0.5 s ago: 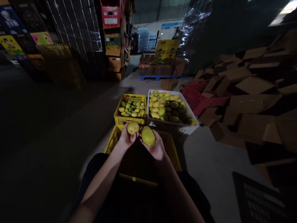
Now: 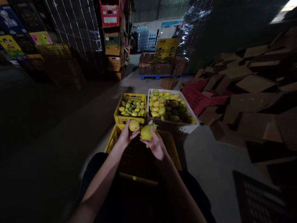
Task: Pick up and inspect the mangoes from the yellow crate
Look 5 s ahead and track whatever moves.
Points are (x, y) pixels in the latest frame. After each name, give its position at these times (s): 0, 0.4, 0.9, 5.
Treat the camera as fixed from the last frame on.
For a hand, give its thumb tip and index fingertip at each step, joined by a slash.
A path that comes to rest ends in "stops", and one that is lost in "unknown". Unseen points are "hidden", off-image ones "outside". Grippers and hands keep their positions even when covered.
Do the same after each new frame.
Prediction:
large yellow-green mango: (148, 132) (147, 130) (153, 128) hidden
left hand: (130, 119)/(135, 123) (138, 125)/(130, 116) (139, 127)/(132, 116) (133, 171)/(132, 173)
right hand: (150, 127)/(147, 127) (145, 133)/(149, 123) (153, 130)/(158, 124) (171, 126)/(169, 122)

